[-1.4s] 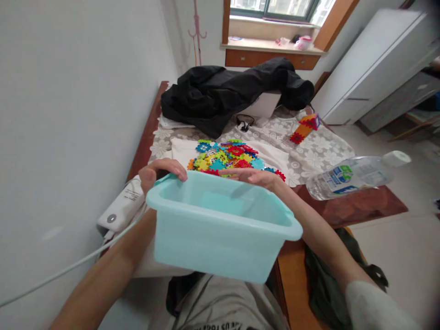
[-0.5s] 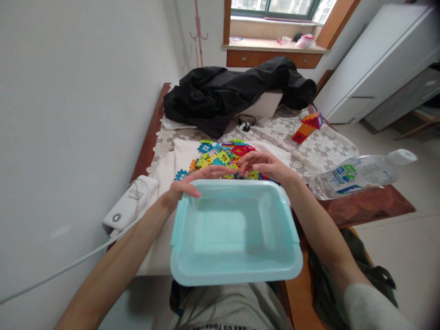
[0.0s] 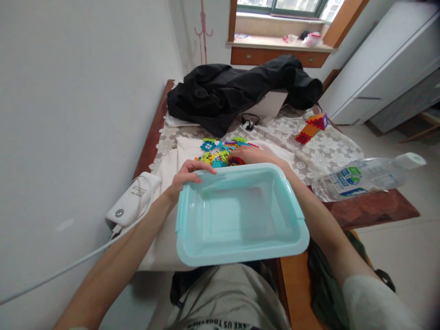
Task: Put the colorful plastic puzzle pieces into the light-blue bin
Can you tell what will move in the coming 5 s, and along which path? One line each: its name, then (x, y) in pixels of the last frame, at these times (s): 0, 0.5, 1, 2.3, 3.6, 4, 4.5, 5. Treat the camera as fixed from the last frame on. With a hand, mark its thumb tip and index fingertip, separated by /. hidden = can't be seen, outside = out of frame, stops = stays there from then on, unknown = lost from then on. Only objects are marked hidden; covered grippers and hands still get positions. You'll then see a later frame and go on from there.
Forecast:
green and purple puzzle pieces: (237, 159) (241, 146) (226, 230) stops
red and green puzzle pieces: hidden hidden (237, 159) (249, 157) (226, 202) stops
orange and blue puzzle pieces: hidden hidden hidden hidden (237, 156) (240, 156) (240, 186) (235, 202)
right hand: (235, 173)/(227, 168) (244, 146)/(238, 137) (235, 170)/(222, 155) (251, 163)/(248, 161) (235, 166)/(225, 147) (236, 160)/(236, 157) (237, 188)/(232, 183) (231, 204)/(231, 197)

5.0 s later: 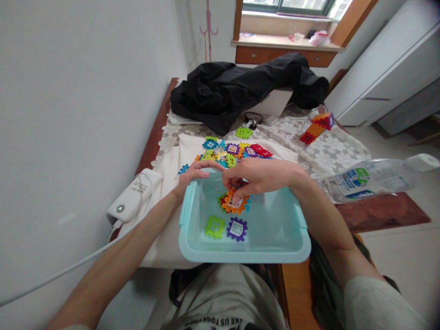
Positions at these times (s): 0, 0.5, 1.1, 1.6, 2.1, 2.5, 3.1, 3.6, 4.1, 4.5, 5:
orange and blue puzzle pieces: (236, 201) (235, 196) (229, 208) (212, 209) stops
blue and yellow puzzle pieces: hidden hidden hidden hidden (241, 154) (246, 155) (249, 154) (237, 208) (221, 224) stops
right hand: (232, 203)/(232, 196) (233, 194)/(227, 198) (232, 203)/(221, 195) (246, 159)/(240, 153) (242, 159)/(232, 148) (244, 162)/(238, 150) (248, 159)/(241, 154) (239, 166)/(226, 162) (239, 164)/(230, 156) (242, 158)/(237, 155) (236, 171)/(227, 161)

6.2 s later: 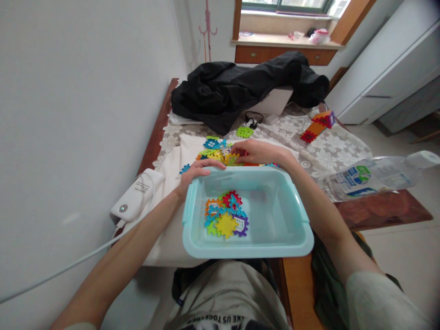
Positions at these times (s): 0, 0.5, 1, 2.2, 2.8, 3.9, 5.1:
green and yellow puzzle pieces: (232, 158) (244, 140) (236, 198) (234, 197) (236, 225) stops
purple and gray puzzle pieces: hidden (232, 155) (232, 155) (232, 155) (232, 155) (232, 160) (240, 160)
right hand: (236, 162)/(234, 158) (245, 142)/(242, 135) (225, 202)/(229, 200) (228, 201)/(221, 204) (238, 162)/(229, 143) (237, 166)/(226, 158) (241, 172)/(234, 167)

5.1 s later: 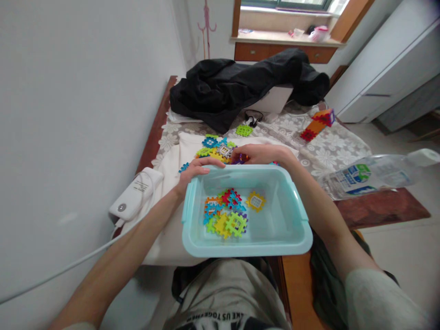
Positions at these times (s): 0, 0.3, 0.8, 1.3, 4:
purple and gray puzzle pieces: (239, 159) (242, 150) (239, 184) (231, 187) (213, 206)
right hand: (240, 171)/(233, 165) (245, 153)/(237, 150) (245, 185)/(231, 176) (234, 189)/(226, 186) unknown

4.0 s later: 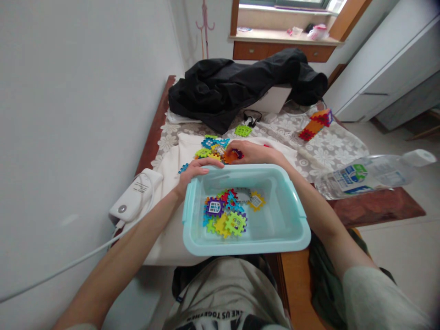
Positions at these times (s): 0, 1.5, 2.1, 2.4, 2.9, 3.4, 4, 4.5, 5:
green and blue puzzle pieces: hidden hidden (227, 150) (234, 152) (238, 148) (240, 143) (218, 222) stops
orange and gray window puzzle pieces: hidden hidden hidden hidden hidden (223, 151) (223, 151) (230, 156) (236, 157)

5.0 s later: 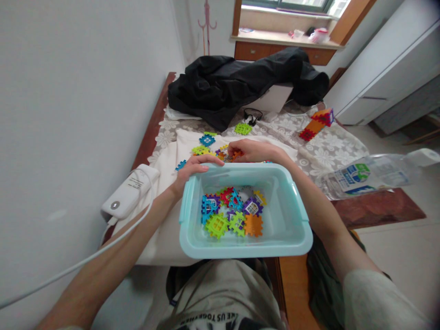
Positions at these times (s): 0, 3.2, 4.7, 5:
orange and gray window puzzle pieces: (235, 154) (233, 213) stops
gray window puzzle piece: hidden (235, 148) (221, 216) (221, 216)
right hand: (233, 162)/(231, 159) (233, 153)/(228, 152) (232, 154)/(228, 153) (239, 147)/(232, 148)

